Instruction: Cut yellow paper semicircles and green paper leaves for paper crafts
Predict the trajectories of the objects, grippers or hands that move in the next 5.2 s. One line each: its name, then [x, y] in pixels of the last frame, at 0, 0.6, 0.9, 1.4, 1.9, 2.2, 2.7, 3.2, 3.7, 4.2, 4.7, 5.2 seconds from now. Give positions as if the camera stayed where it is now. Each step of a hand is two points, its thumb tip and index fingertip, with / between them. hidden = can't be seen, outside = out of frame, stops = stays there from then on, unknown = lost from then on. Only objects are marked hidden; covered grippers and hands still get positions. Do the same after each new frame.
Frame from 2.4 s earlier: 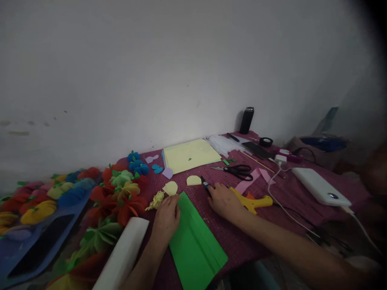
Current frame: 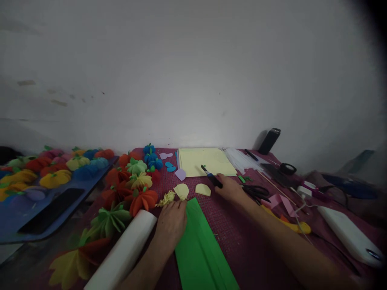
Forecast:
yellow paper semicircle: [203, 189] [202, 189] [201, 189] [213, 192] [223, 198] stops
yellow paper semicircle: [181, 191] [181, 191] [181, 191] [181, 191] [181, 191] [181, 191] [181, 191] [175, 187] [169, 183] [166, 185] stops
small green paper leaf: hidden hidden hidden hidden hidden [195, 203] [212, 200] [214, 212] [214, 211] [214, 207] stops
left hand: [183, 211]/[186, 205] [182, 213]/[186, 206] [182, 211]/[185, 206] [182, 211]/[186, 206] [180, 208]/[183, 202] [180, 208]/[183, 202] [172, 208]/[177, 194] unknown
right hand: [218, 188]/[218, 176] [207, 201]/[204, 194] [203, 186]/[203, 183] [215, 191]/[213, 190] [193, 207]/[193, 197] [198, 204]/[194, 202] [215, 201]/[210, 196] [219, 214]/[212, 210] [219, 213]/[211, 210] [220, 209]/[213, 206] [219, 210]/[211, 206] [220, 210]/[212, 209]

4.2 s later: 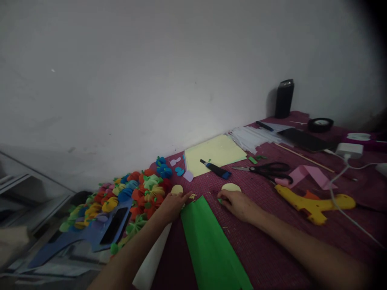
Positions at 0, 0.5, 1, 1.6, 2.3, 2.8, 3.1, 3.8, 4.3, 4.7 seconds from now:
pile of yellow paper scraps: [183, 203] hidden hidden [184, 185] stops
folded green paper sheet: [212, 243] [212, 243] [212, 243] [211, 246] [213, 243] [210, 231] [203, 223] [195, 212] stops
long green paper strip: [231, 254] [231, 254] [231, 254] [231, 254] [230, 239] [217, 191] [228, 196] [224, 207] [230, 212] [232, 210]
small green paper leaf: [220, 201] [220, 201] [219, 201] hidden hidden hidden hidden [225, 187] [219, 191] [220, 189]
left hand: [180, 205]/[193, 192] [190, 201]/[192, 202] [187, 184]/[188, 182] [185, 257]/[192, 235] outside/[216, 274] [220, 280]/[220, 263] [200, 257]/[200, 239] [214, 191]/[215, 197] [221, 195]/[223, 200] [232, 204]/[231, 208]
right hand: [226, 202]/[219, 200] [226, 202]/[218, 200] [226, 203]/[219, 203] [227, 203]/[220, 205] [209, 208]/[213, 211] [220, 172]/[227, 184] [225, 180]/[234, 189] [224, 187]/[221, 179] [221, 193]/[225, 195] [221, 191]/[227, 193]

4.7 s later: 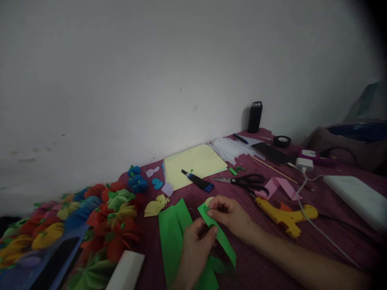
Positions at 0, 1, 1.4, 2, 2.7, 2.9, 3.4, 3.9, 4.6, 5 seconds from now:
long green paper strip: [220, 235] [222, 251] [222, 253] [221, 252] [222, 252] [222, 252] [223, 255] [225, 258] stops
left hand: [219, 226]/[217, 231] [211, 220]/[214, 225] [212, 223]/[217, 223] [210, 221]/[214, 228] [210, 222]/[212, 233] [211, 223]/[213, 233] [214, 224]/[217, 228] [219, 228]/[219, 233] [216, 227]/[214, 233] [215, 228]/[214, 233]
right hand: [208, 212]/[214, 213] [206, 211]/[211, 212] [206, 214]/[208, 206] [206, 216]/[207, 212] stops

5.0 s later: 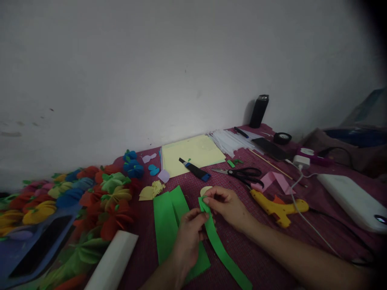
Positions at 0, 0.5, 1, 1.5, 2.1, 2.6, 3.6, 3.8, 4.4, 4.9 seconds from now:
long green paper strip: [216, 242] [214, 242] [213, 242] [214, 243] [214, 243] [213, 241] [212, 241] [213, 240] [220, 230] [231, 230]
left hand: [210, 214]/[208, 219] [209, 208]/[208, 215] [210, 210]/[209, 217] [209, 210]/[208, 219] [208, 209]/[206, 213] [203, 204]/[202, 211] [198, 202]/[197, 208] [198, 202]/[198, 208] [200, 204]/[201, 211] [201, 205]/[202, 214]
right hand: [204, 199]/[205, 201] [204, 199]/[205, 200] [204, 199]/[206, 201] [204, 198]/[208, 201] [205, 197]/[208, 201] [205, 203]/[204, 205] [205, 209]/[200, 210] [206, 208]/[202, 210] [205, 207]/[205, 209] [204, 206]/[209, 200]

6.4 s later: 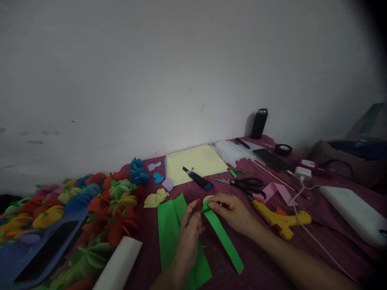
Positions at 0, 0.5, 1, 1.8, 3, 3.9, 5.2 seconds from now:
long green paper strip: [224, 238] [205, 242] [214, 246] [219, 246] [219, 244] [214, 245] [217, 249]
small green paper leaf: [206, 206] [217, 206] [215, 220] hidden hidden hidden hidden
left hand: [203, 211]/[202, 201] [202, 213]/[204, 207] [209, 214]/[214, 216] [207, 215]/[212, 215] [212, 217]/[215, 219] [210, 214]/[215, 217] [216, 221]/[216, 232]
right hand: [209, 205]/[206, 210] [215, 207]/[211, 207] [209, 209]/[209, 212] [213, 210]/[206, 211] [211, 200]/[215, 207] [210, 207]/[212, 214] [209, 206]/[213, 215]

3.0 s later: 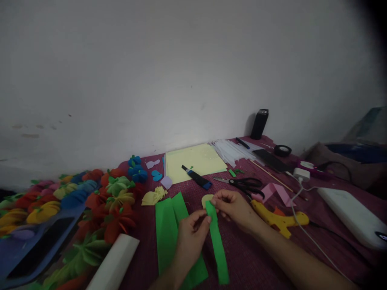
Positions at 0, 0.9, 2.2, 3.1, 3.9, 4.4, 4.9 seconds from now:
long green paper strip: [218, 243] [213, 244] [215, 249] [210, 236] [211, 240] [210, 244] [208, 242]
left hand: [211, 217]/[214, 219] [209, 213]/[214, 216] [215, 220]/[215, 231] [207, 211]/[209, 219] [207, 213]/[209, 219] [206, 214]/[208, 216] [204, 209]/[207, 217]
right hand: [211, 200]/[214, 206] [209, 206]/[211, 213] [209, 205]/[212, 214] [208, 213]/[208, 214] [209, 210]/[211, 212] [209, 213]/[209, 217] [210, 215]/[205, 217]

